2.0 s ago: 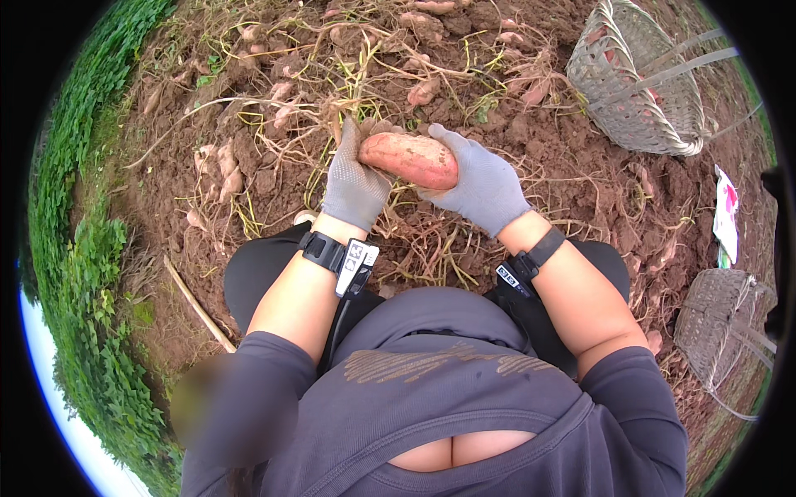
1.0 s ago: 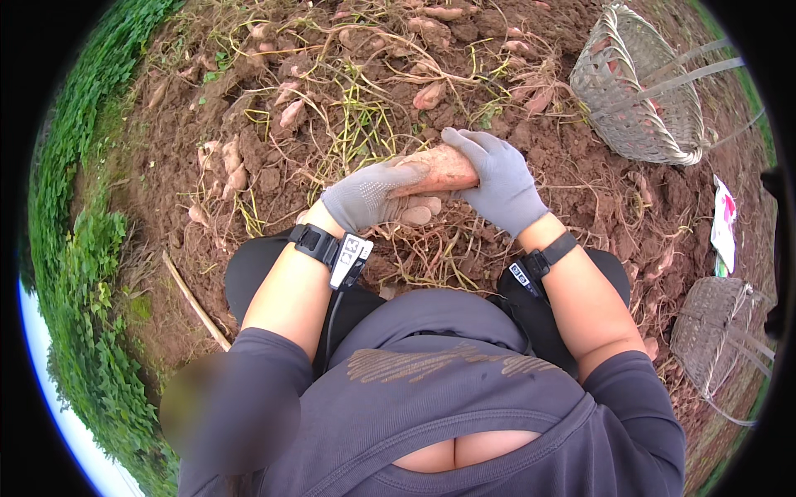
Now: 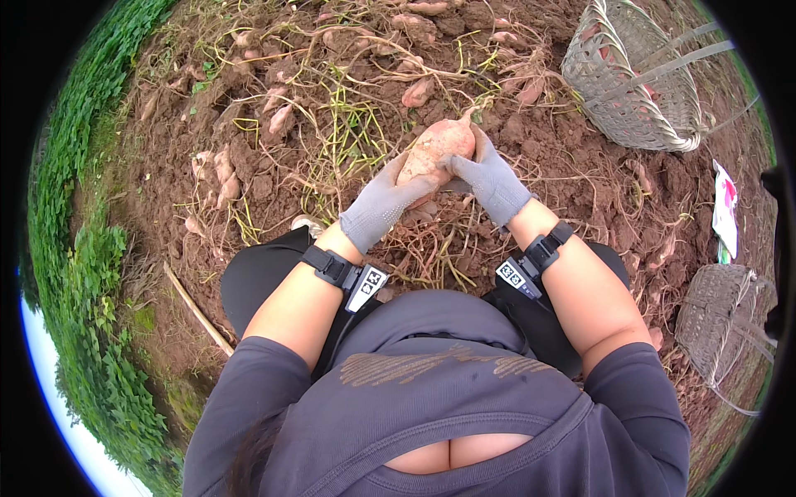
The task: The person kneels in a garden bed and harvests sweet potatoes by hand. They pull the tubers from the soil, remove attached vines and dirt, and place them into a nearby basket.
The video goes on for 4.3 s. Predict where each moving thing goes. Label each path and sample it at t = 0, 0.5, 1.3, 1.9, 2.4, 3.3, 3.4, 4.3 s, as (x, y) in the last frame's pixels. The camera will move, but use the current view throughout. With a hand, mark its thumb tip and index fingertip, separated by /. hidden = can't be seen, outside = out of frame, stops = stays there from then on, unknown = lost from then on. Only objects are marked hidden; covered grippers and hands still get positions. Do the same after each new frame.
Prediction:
large plump sweet potato: (437, 154) (438, 173) (449, 183) (483, 169) (497, 179) (667, 89) (660, 89) hidden
left hand: (434, 184)/(429, 164) (442, 215)/(423, 171) (444, 198)/(443, 201) (431, 178)/(447, 191) (447, 182)/(447, 144) (439, 188)/(416, 156) (439, 187)/(416, 155) (420, 175)/(404, 154)
right hand: (447, 159)/(464, 129) (426, 162)/(440, 150) (470, 130)/(454, 131) (527, 125)/(505, 115) (539, 134)/(524, 132) (649, 92)/(647, 99) (627, 93)/(626, 101) (537, 83)/(543, 88)

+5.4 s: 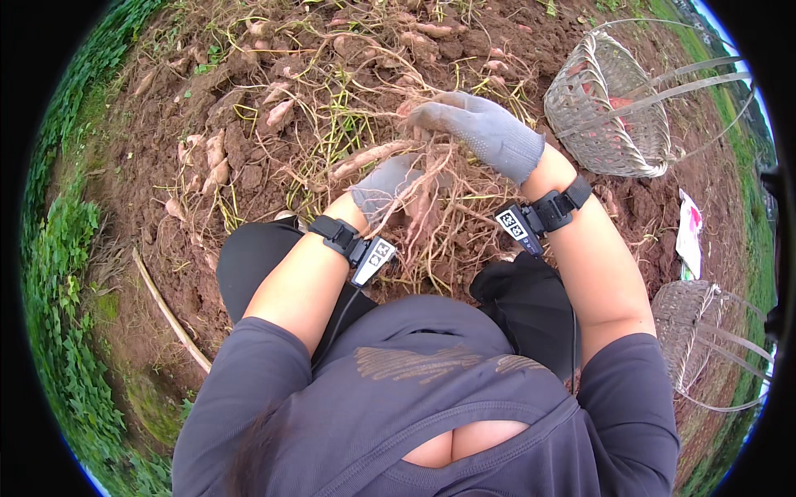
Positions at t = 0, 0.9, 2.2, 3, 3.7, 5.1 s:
sweet potato vine with tangled roots: (417, 155) (394, 163) (411, 175) (411, 181) stops
small sweet potato: hidden (424, 199) hidden (442, 160) (459, 152) (445, 175)
left hand: (440, 206)/(448, 184) (399, 165)/(411, 161) (383, 206)/(379, 204) (405, 207)/(400, 204) (370, 141)/(369, 139) (453, 190)/(442, 172)
right hand: (430, 122)/(408, 119) (418, 178)/(397, 199) (428, 199)/(426, 188) (461, 152)/(458, 198) (464, 167)/(465, 177) (466, 177)/(469, 181)

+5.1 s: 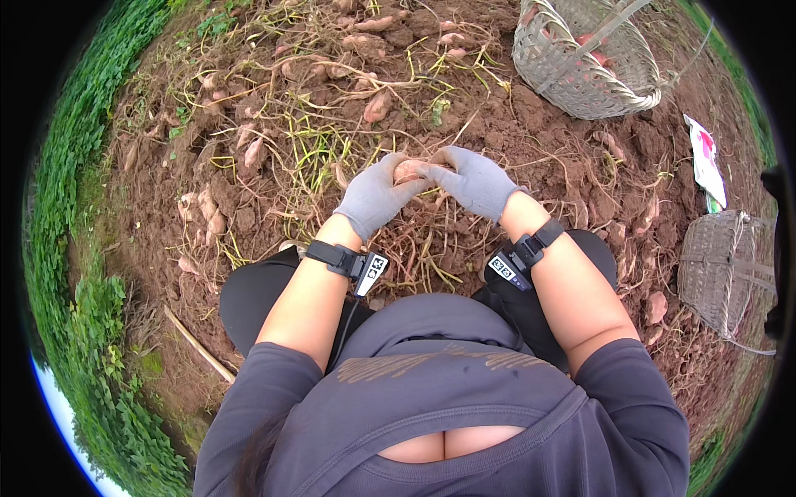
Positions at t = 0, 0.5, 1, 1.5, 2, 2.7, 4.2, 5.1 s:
sweet potato vine with tangled roots: (395, 186) (395, 186) (395, 186) (398, 197) (375, 174) (368, 181) (346, 124) (318, 127)
small sweet potato: (409, 171) (412, 178) (590, 114) hidden hidden hidden hidden hidden
large tapered sweet potato: hidden hidden hidden hidden (378, 203) (383, 181) (388, 164) (377, 153)
left hand: (421, 185)/(409, 169) (423, 188)/(409, 171) (399, 207)/(374, 171) (379, 215)/(361, 205) (370, 201)/(355, 203) (387, 214)/(398, 176) (380, 189)/(359, 170) (365, 182)/(355, 165)
right hand: (426, 170)/(437, 170) (426, 172)/(436, 178) (592, 109)/(581, 116) (554, 102)/(535, 120) (468, 135)/(455, 151) (385, 150)/(383, 149) (406, 136)/(413, 145) (429, 106)/(419, 115)

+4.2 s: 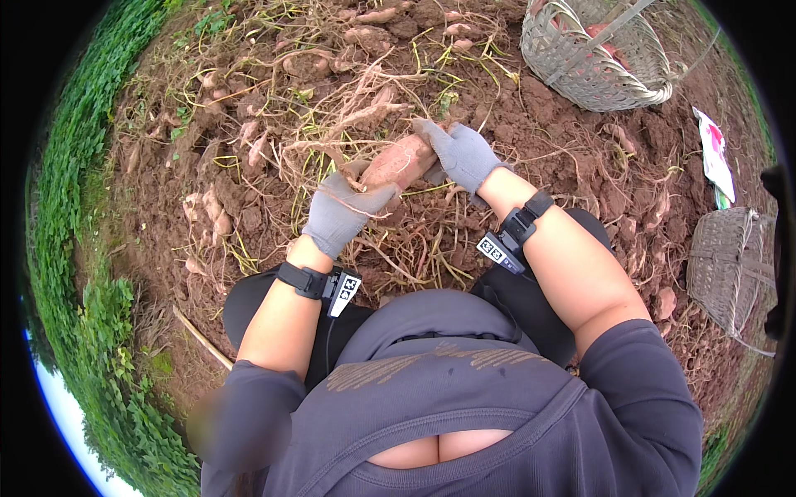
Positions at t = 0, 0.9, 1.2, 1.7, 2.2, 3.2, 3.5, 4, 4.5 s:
sweet potato vine with tangled roots: (352, 122) (323, 126) (331, 125) (345, 127) (365, 130) (383, 127) (385, 141) (359, 115) (362, 117)
large tapered sweet potato: (398, 163) (386, 152) (391, 151) (399, 156) (402, 157) (417, 144) (421, 151) (407, 144) (407, 143)
left hand: (391, 190)/(368, 169) (374, 183)/(363, 164) (379, 181)/(365, 162) (388, 185)/(372, 173) (396, 188)/(371, 167) (402, 184)/(374, 183) (413, 198)/(378, 193) (388, 178)/(391, 174) (391, 178)/(397, 174)
right hand: (416, 134)/(423, 142) (440, 103)/(429, 111) (409, 144)/(408, 141) (409, 141)/(423, 138) (408, 142)/(434, 130) (401, 149)/(423, 125) (402, 149)/(424, 131) (422, 131)/(413, 137) (415, 162)/(414, 146)

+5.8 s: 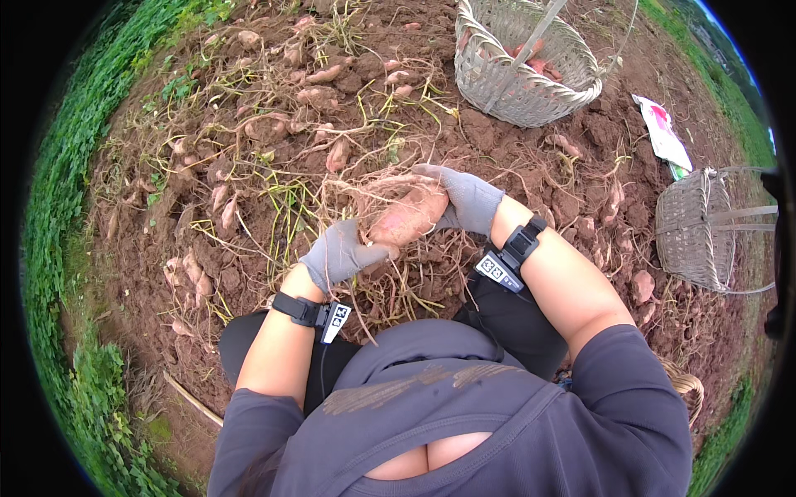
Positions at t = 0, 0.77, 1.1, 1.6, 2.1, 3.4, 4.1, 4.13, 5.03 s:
sweet potato vine with tangled roots: (371, 196) (301, 162) (250, 205) (293, 214) (319, 191) (347, 236) (360, 228) (360, 228) hidden
large tapered sweet potato: (408, 216) (553, 53) hidden hidden hidden hidden hidden hidden hidden
slender pink sweet potato: hidden (353, 232) (328, 202) (357, 227) (387, 180) (341, 176) (346, 183) (346, 183) (375, 191)
left hand: (391, 247)/(375, 242) (331, 190)/(342, 192) (295, 187)/(313, 179) (363, 234)/(376, 223) (364, 226)/(348, 223) (345, 208)/(351, 205) (350, 206)/(364, 218) (350, 206)/(363, 220) (367, 206)/(364, 201)
right hand: (426, 163)/(406, 175) (537, 80)/(522, 94) (412, 181)/(414, 205) (376, 194)/(369, 224) (374, 180)/(401, 152) (370, 167)/(410, 152) (374, 191)/(382, 165) (376, 185)/(384, 161) (376, 162)/(397, 159)

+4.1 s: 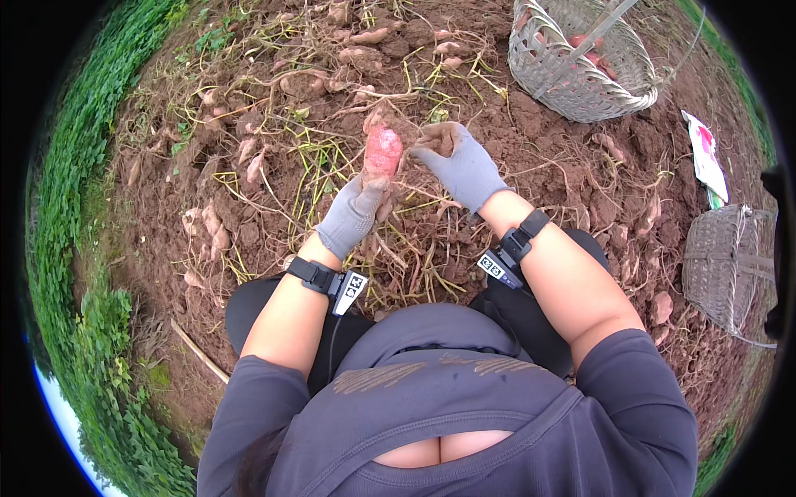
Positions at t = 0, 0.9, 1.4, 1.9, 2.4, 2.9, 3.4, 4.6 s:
sweet potato vine with tangled roots: (392, 199) hidden hidden hidden (371, 127) (404, 162) (391, 142) (398, 147)
slender pink sweet potato: (382, 149) (412, 162) (397, 151) (426, 170) (414, 167) (423, 177) (413, 170) (431, 168)
left hand: (384, 174)/(395, 191) (402, 177)/(398, 170) (380, 170)/(387, 171) (426, 198)/(410, 178) (409, 196)/(390, 165) (413, 203)/(408, 186) (416, 201)/(398, 177) (425, 205)/(414, 194)
right hand: (414, 155)/(426, 131) (418, 131)/(440, 131) (434, 118)/(452, 119) (442, 123)/(438, 132) (442, 124)/(446, 129) (428, 134)/(413, 138) (417, 147)/(423, 160) (425, 149)/(416, 148)

